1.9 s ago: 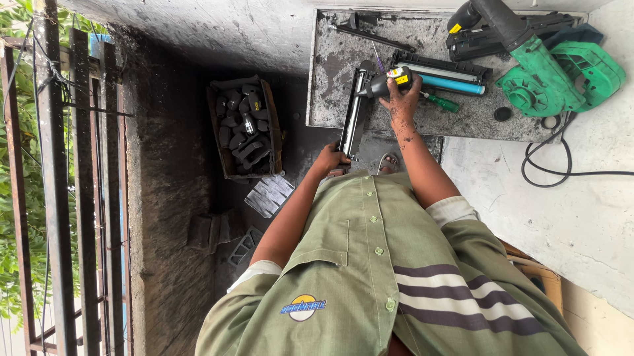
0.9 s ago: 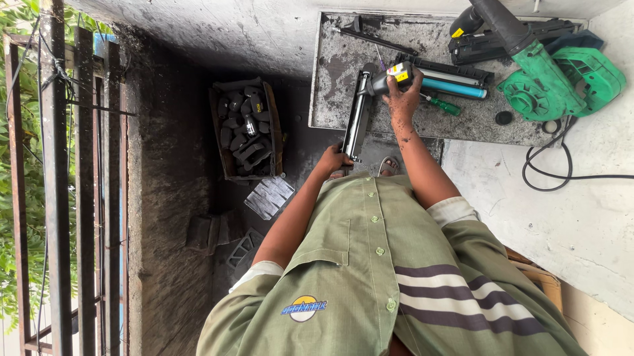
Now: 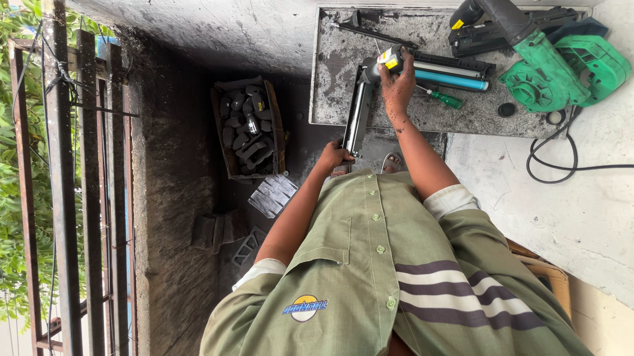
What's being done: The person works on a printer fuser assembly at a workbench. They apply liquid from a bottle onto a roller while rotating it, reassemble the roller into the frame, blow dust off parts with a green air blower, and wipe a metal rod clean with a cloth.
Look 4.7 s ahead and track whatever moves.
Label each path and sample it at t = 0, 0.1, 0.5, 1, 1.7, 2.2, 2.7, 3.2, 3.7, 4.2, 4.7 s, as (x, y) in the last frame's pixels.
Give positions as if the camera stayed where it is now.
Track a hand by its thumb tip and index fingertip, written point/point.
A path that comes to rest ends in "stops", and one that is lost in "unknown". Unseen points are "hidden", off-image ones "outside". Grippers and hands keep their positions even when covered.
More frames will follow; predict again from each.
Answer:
dark toner bottle with yellow label: (384, 65) (385, 67) (374, 79) (369, 97) (365, 112) (363, 112) (367, 101) (369, 90) (375, 77) (375, 65) (376, 61)
right hand: (376, 54)/(402, 33) (376, 56)/(399, 36) (364, 75)/(387, 53) (362, 96)/(378, 77) (358, 114)/(373, 95) (358, 115)/(370, 95) (360, 106)/(374, 84) (360, 93)/(376, 71) (363, 79)/(381, 54) (363, 65)/(384, 37) (363, 62)/(383, 33)

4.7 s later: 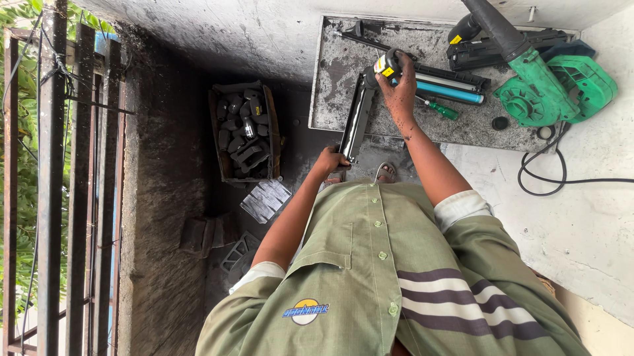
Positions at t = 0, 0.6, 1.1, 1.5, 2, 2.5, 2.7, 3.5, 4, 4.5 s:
dark toner bottle with yellow label: (385, 67) (373, 87) (361, 109) (358, 112) (355, 111) (356, 103) (358, 99) (368, 72) (374, 55) (373, 54)
long black cartridge section with silver roller: (358, 118) (353, 115) (351, 105) stops
left hand: (352, 157)/(355, 149) (349, 152)/(348, 132) (344, 147)/(344, 127) stops
right hand: (373, 67)/(394, 41) (364, 92)/(381, 66) (355, 119)/(368, 93) (354, 125)/(364, 100) (353, 125)/(362, 100) (352, 117)/(362, 91) (352, 113)/(363, 87) (360, 81)/(376, 56) (362, 61)/(382, 32) (364, 57)/(384, 30)

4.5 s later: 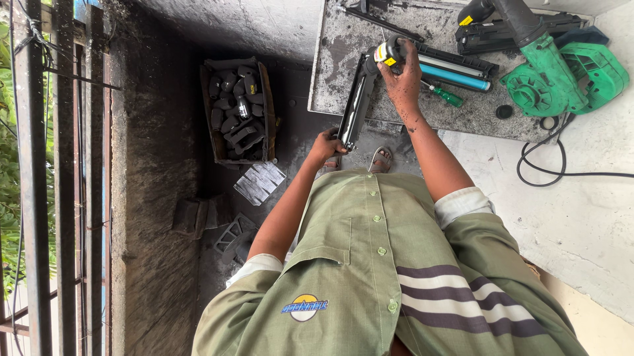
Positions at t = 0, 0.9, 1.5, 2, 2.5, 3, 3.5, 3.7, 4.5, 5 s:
dark toner bottle with yellow label: (386, 55) (403, 91) (438, 96) (432, 94) stops
long black cartridge section with silver roller: (358, 102) (364, 96) (367, 96) (380, 91) (387, 93) (382, 89) stops
left hand: (346, 145)/(348, 123) (353, 139)/(356, 117) (363, 141)/(359, 121) (399, 132)/(383, 116) (386, 111)/(385, 118) (345, 71)/(358, 38) (340, 78)/(350, 50) (337, 78)/(349, 49) (331, 79)/(349, 56) (330, 81)/(351, 55)
right hand: (375, 56)/(398, 28) (415, 77)/(411, 80) (444, 76)/(420, 84) (400, 139)/(405, 122) (389, 136)/(416, 114) (400, 127)/(421, 100) stops

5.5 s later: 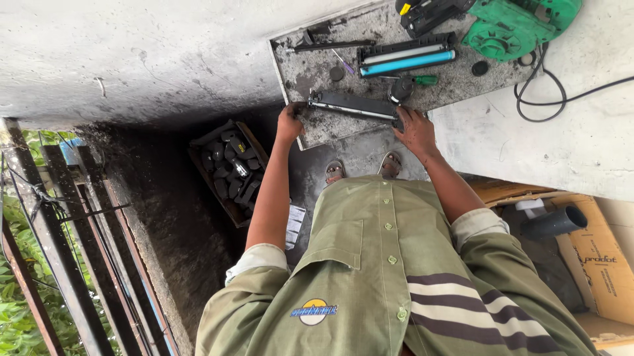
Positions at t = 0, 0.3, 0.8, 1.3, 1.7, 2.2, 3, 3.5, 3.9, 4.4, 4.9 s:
long black cartridge section with silver roller: (353, 107) (353, 107) (352, 110) (354, 119) (334, 129) (318, 134) (291, 135) (318, 129) (307, 131) (274, 141) (312, 128)
left hand: (303, 116)/(312, 89) (306, 118)/(312, 89) (319, 114)/(310, 84) (321, 123)/(307, 114) (294, 128)/(285, 107) (279, 136)/(271, 126) (249, 140)/(249, 134) (274, 130)/(271, 122) (263, 130)/(262, 125) (234, 145)/(232, 134) (267, 123)/(267, 113)
right hand: (389, 125)/(393, 99) (388, 125)/(393, 100) (383, 129)/(391, 94) (378, 131)/(388, 93) (367, 135)/(370, 102) (342, 117)/(347, 106) (308, 115)/(320, 103) (342, 114)/(347, 103) (329, 115)/(340, 106) (295, 129)/(306, 110) (336, 115)/(342, 107)

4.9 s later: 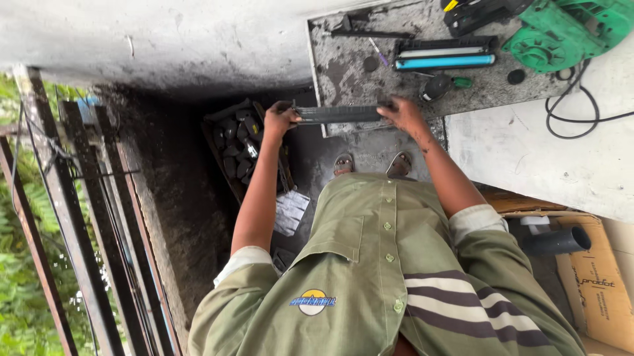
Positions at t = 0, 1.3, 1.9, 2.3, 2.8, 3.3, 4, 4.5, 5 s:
dark toner bottle with yellow label: (436, 87) (436, 87) (440, 79) (448, 74) (491, 32) (441, 85) (429, 82) (417, 82) (405, 83)
long black cartridge section with silver roller: (339, 115) (366, 90) (366, 90) (366, 90) (366, 90) (366, 90) (358, 89) (363, 90) (366, 87)
left hand: (298, 103)/(299, 94) (306, 165)/(293, 156) (341, 237)/(335, 231) (345, 237)/(339, 231) (332, 217)/(326, 209) (372, 129)/(353, 116) (403, 116)/(372, 117) (396, 124)/(379, 112) (397, 126)/(378, 111)
right hand: (369, 104)/(375, 97) (435, 91)/(457, 58) (423, 87)/(447, 48) (439, 84)/(459, 50) (463, 65)/(476, 42) (421, 91)/(446, 51) (458, 61)/(430, 84) (424, 64)/(421, 59) (404, 78)/(423, 52)

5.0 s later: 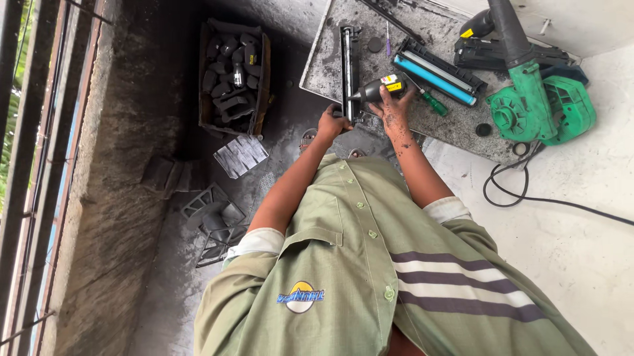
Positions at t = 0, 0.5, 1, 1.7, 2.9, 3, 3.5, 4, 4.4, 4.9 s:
dark toner bottle with yellow label: (380, 89) (380, 87) (378, 86) (377, 70) (373, 43) (372, 42) (370, 28) (364, 23) (363, 22) (366, 43)
right hand: (379, 81)/(408, 71) (375, 86)/(404, 71) (373, 87)/(402, 69) (370, 73)/(399, 52) (362, 42)/(399, 11) (359, 40)/(394, 8) (350, 29)/outside (346, 24)/outside (347, 23)/outside (352, 45)/(378, 8)

